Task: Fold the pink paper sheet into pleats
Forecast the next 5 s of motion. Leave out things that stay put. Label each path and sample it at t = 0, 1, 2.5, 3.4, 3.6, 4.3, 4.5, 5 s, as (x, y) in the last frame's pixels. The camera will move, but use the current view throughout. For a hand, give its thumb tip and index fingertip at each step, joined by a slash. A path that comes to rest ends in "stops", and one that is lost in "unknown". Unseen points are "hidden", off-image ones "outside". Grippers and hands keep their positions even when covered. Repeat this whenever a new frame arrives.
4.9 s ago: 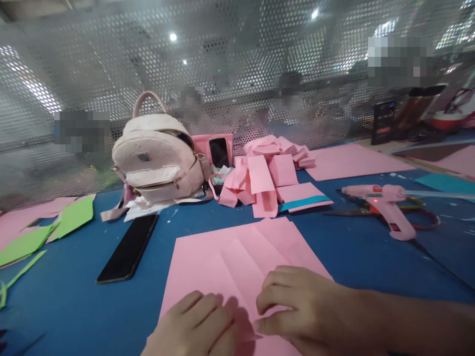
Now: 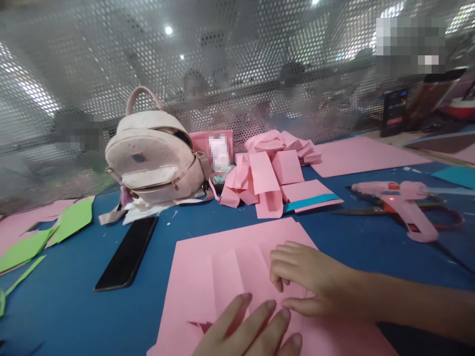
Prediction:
creased pink paper sheet: (249, 289) (250, 298) (245, 300) (254, 293) (255, 293) (255, 283) stops
left hand: (283, 348)/(293, 332) outside/(310, 304) (298, 355)/(305, 336) outside/(229, 344) (234, 342)/(233, 345) (221, 333)/(227, 335) (213, 333)/(220, 335) (196, 336)/(217, 339)
right hand: (281, 302)/(283, 294) (279, 256)/(272, 263) (281, 270)/(272, 289) (289, 353)/(285, 315) (284, 322)/(301, 322) (291, 310)/(310, 321) (288, 321)/(301, 317) (291, 335)/(309, 327)

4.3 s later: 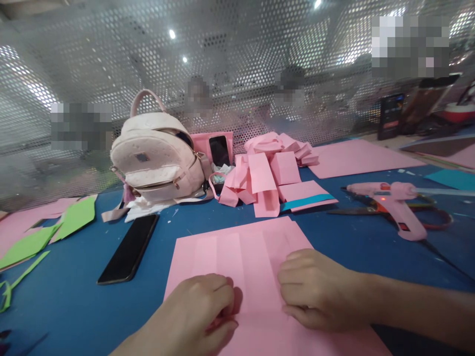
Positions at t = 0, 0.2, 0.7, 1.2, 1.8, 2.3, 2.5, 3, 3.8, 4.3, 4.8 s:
creased pink paper sheet: (251, 275) (251, 276) (250, 278) (247, 268) (249, 274) (248, 274) (247, 273) (248, 272) (250, 287) (263, 302) (284, 347)
left hand: (218, 320)/(223, 321) (210, 320)/(217, 321) (195, 322)/(214, 325) (226, 309)/(224, 315) (209, 324)/(212, 324) (211, 355)/(201, 313) (216, 348)/(199, 310) (203, 350)/(200, 308) (214, 313)/(226, 238) (198, 310)/(225, 262) (192, 311)/(228, 282)
right hand: (283, 299)/(302, 310) (281, 310)/(293, 307) (283, 322)/(300, 315) (283, 290)/(294, 304) (286, 316)/(301, 316) (291, 319)/(302, 304) (294, 316)/(306, 298) (304, 317)/(313, 297) (273, 269)/(255, 236) (279, 277)/(261, 241) (287, 303)/(305, 294)

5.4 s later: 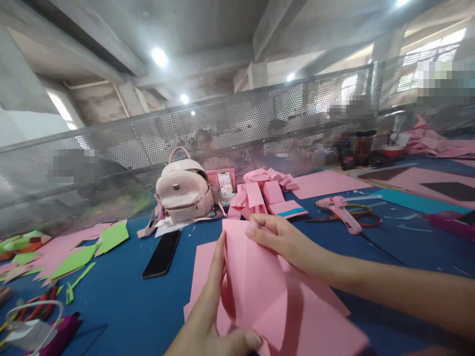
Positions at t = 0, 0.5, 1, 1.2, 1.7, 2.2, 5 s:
creased pink paper sheet: (256, 287) (240, 290) (241, 284) (242, 279) (243, 271) (238, 273) (252, 279)
left hand: (258, 333)/(219, 236) (242, 292)/(230, 245) (237, 307)/(238, 289) (224, 285)/(223, 273) (216, 248)/(213, 240) (209, 248)/(211, 243) (222, 266)/(205, 229)
right hand: (242, 232)/(253, 238) outside/(215, 294) (277, 340)/(234, 296) (267, 293)/(239, 267) (264, 235)/(264, 222) unknown

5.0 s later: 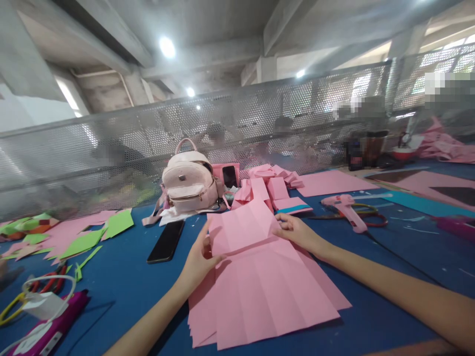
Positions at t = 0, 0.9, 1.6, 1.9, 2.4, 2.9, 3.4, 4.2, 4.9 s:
creased pink paper sheet: (256, 267) (256, 268) (253, 262) (255, 270) (255, 268) (254, 270) (256, 266) (251, 252) (262, 291)
left hand: (228, 254)/(211, 218) (223, 250)/(221, 251) (227, 254)/(223, 259) (224, 249)/(223, 250) (221, 243)/(219, 246) (225, 251)/(222, 255) (226, 255)/(223, 255) (227, 265)/(233, 263) (209, 276)/(244, 259)

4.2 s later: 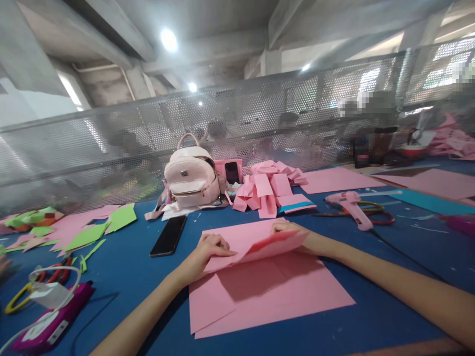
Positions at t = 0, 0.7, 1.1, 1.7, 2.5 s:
creased pink paper sheet: (254, 247) (264, 286) (263, 285) (260, 285) (257, 286)
left hand: (230, 260)/(235, 258) (211, 270)/(247, 254) (215, 260)/(238, 258) (198, 256)/(215, 266) (211, 254)/(233, 250)
right hand: (273, 243)/(269, 238) (276, 255)/(260, 250) (290, 243)/(271, 249) (298, 242)/(293, 252) (292, 246)/(260, 240)

